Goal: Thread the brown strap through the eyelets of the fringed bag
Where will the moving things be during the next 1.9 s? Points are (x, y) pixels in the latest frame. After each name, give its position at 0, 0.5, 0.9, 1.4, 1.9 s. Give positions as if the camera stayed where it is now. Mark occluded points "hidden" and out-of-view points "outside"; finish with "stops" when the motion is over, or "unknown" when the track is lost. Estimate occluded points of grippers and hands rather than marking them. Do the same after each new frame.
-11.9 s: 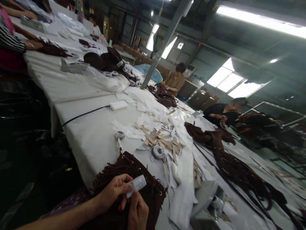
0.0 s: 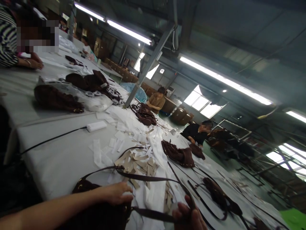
long brown strap: (160, 179) (162, 181) (165, 184) (134, 195) (138, 189)

